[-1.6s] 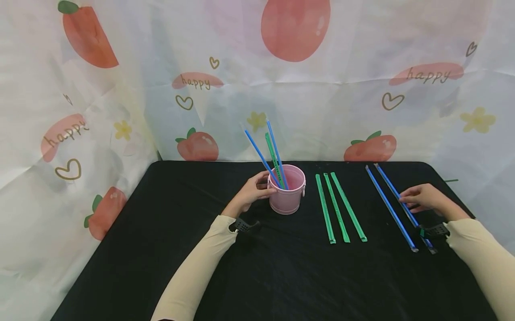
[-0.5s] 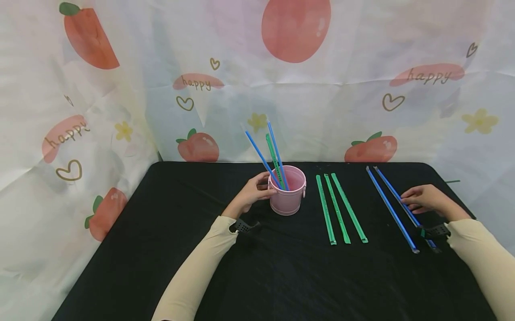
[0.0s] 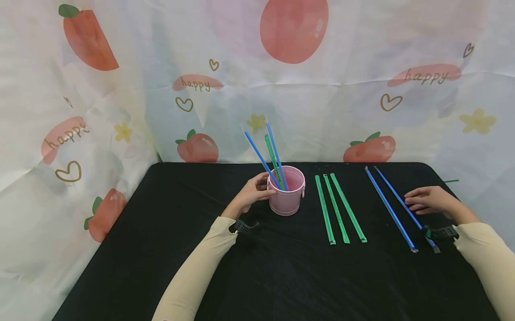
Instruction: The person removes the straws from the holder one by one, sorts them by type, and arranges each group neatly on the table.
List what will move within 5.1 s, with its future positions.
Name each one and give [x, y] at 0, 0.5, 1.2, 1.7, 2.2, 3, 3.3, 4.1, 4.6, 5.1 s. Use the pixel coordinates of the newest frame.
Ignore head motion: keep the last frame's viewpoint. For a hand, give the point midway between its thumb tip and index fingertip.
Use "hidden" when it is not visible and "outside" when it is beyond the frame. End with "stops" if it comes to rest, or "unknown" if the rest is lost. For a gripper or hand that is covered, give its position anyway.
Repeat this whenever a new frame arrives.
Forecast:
right hand: [413, 199] [414, 197] [408, 183] [399, 178] [383, 173] [353, 168] [343, 168] [319, 164] [305, 166] [291, 169]

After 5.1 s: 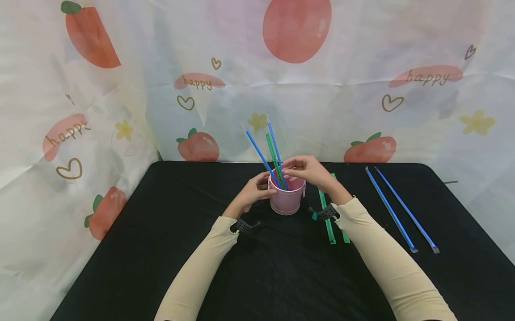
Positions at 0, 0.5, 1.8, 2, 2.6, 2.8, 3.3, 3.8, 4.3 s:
blue wrapped straw: [264, 160] [264, 160] [264, 166] [263, 166] [264, 166] [266, 164] [271, 155] [276, 151] [281, 146]
right hand: [293, 169] [286, 167] [279, 174] [279, 175] [279, 176] [280, 174] [283, 168] [285, 162] [289, 155]

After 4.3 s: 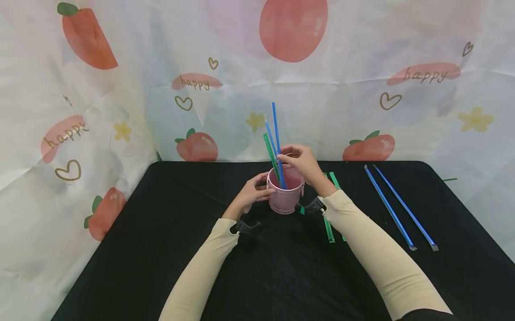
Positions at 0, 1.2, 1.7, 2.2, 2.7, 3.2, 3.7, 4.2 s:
blue wrapped straw: [278, 145] [304, 124] [316, 129] [344, 138] [381, 152] [407, 169] [428, 178] [434, 189]
right hand: [287, 154] [310, 130] [323, 133] [351, 142] [386, 152] [411, 166] [428, 173] [433, 183]

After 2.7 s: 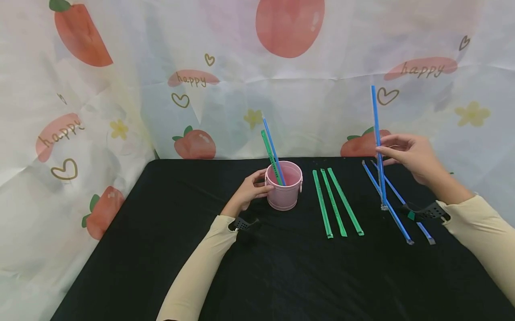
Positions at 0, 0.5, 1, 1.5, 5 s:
blue wrapped straw: [378, 148] [404, 164] [425, 173] [431, 184] hidden
right hand: [383, 147] [408, 161] [425, 168] [430, 178] unknown

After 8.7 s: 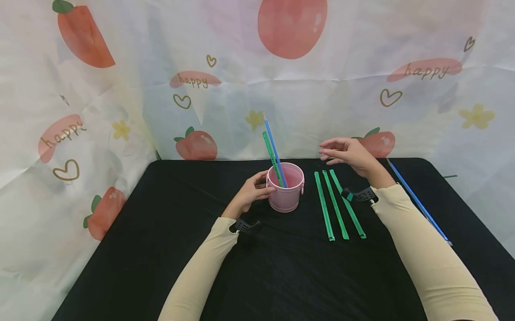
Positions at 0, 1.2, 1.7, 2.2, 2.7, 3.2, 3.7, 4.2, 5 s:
blue wrapped straw: [276, 153] [276, 153] [276, 153] [276, 154] [276, 153] [279, 152] [282, 150] [283, 145] [294, 132]
right hand: [329, 150] [297, 148] [288, 150] [283, 152] [284, 154] [287, 150] [289, 147] [289, 140] [298, 123]

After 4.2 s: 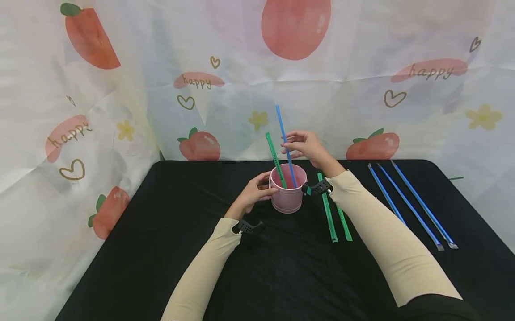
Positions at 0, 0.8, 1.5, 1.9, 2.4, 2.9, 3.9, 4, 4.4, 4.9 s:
blue wrapped straw: [286, 146] [297, 133] [313, 118] [329, 125] [354, 134] [377, 143] [419, 166] [424, 168] [434, 175] [442, 186]
right hand: [292, 141] [301, 123] [317, 109] [332, 115] [357, 123] [379, 130] [421, 151] [424, 153] [430, 160] [438, 168]

